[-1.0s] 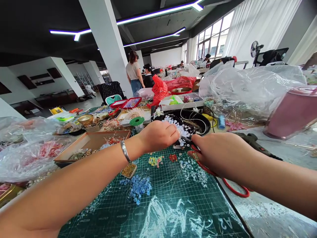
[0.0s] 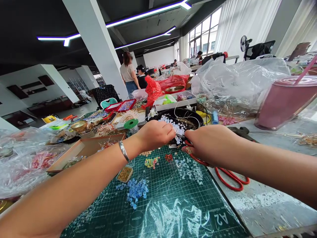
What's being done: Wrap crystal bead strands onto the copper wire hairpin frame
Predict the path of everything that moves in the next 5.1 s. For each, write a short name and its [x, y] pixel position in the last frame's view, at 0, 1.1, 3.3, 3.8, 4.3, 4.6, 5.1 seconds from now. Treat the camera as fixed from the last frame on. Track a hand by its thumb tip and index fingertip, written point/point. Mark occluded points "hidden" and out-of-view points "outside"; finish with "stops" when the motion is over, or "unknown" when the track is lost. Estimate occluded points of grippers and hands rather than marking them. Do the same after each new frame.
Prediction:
red-handled pliers: [194, 152] [202, 145] hidden hidden hidden outside outside
right hand: [185, 147]/[193, 144] [186, 139]/[195, 138] unknown

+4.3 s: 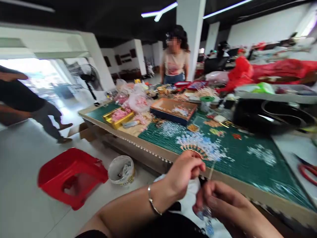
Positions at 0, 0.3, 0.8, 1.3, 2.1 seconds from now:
fan-shaped copper hairpin with blue crystal beads: [198, 148] [200, 150] [201, 151] [207, 157] [209, 159]
blue flower and crystal bead strand: [207, 218] [207, 208] [206, 200] [212, 198] [214, 197]
left hand: [204, 165]/[204, 166] [205, 163]/[205, 166] [208, 167]/[205, 165] [216, 178]/[212, 170] [218, 180]/[212, 173]
right hand: [206, 198]/[206, 208] [207, 189]/[209, 198] [207, 184]/[210, 193] [213, 183]/[213, 191] [216, 182]/[215, 190]

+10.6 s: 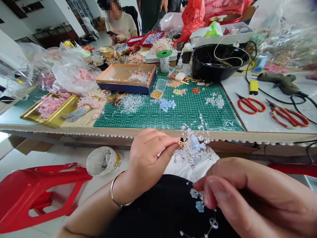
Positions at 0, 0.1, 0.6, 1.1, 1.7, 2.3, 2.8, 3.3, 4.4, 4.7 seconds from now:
fan-shaped copper hairpin with blue crystal beads: [191, 147] [191, 147] [190, 148] [191, 149] [194, 161] [190, 179] [187, 177] [189, 178] [202, 181] [202, 177]
left hand: [179, 146]/[182, 144] [179, 146]/[182, 144] [179, 147]/[182, 146] [180, 149]/[183, 148] [183, 160]/[183, 157] [188, 169]/[179, 173] [183, 160]/[181, 168] [180, 162]/[179, 158] [192, 174]/[195, 178] [189, 168]/[191, 173]

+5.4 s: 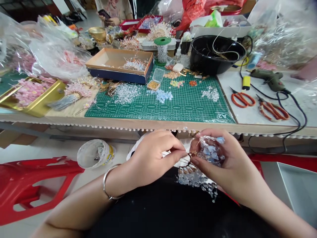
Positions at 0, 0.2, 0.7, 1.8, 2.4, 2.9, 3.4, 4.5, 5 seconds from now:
fan-shaped copper hairpin with blue crystal beads: [197, 168] [200, 167] [208, 164] [206, 169] [209, 168] [216, 167] [209, 169] [192, 121] [195, 121]
left hand: [185, 152]/[183, 156] [179, 151]/[182, 153] [177, 152]/[177, 157] [188, 150]/[185, 157] [179, 163]/[179, 175] [204, 160]/[197, 158] [199, 154]/[191, 158] [189, 137]/[187, 140] [178, 131]/[184, 130]
right hand: [193, 156]/[200, 138] [195, 153]/[202, 134] [204, 147]/[209, 127] [198, 157]/[202, 137] [204, 153]/[209, 133] [209, 151]/[215, 131] [205, 154]/[209, 135] [192, 127]/[189, 134] [197, 129]/[195, 136]

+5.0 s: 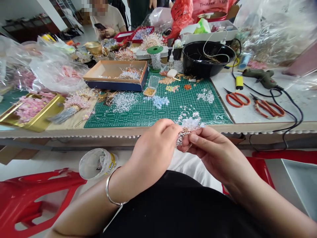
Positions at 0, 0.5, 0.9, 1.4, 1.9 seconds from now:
fan-shaped copper hairpin with blue crystal beads: [189, 128] [194, 130] [201, 127] [199, 127] [196, 124]
left hand: [174, 138]/[180, 137] [193, 143]/[193, 139] [191, 138]/[194, 134] [188, 137]/[188, 133] [194, 141]/[188, 131]
right hand: [191, 136]/[190, 143] [201, 140]/[200, 148] [202, 143]/[209, 154] [199, 138]/[199, 147] [193, 129]/[203, 136]

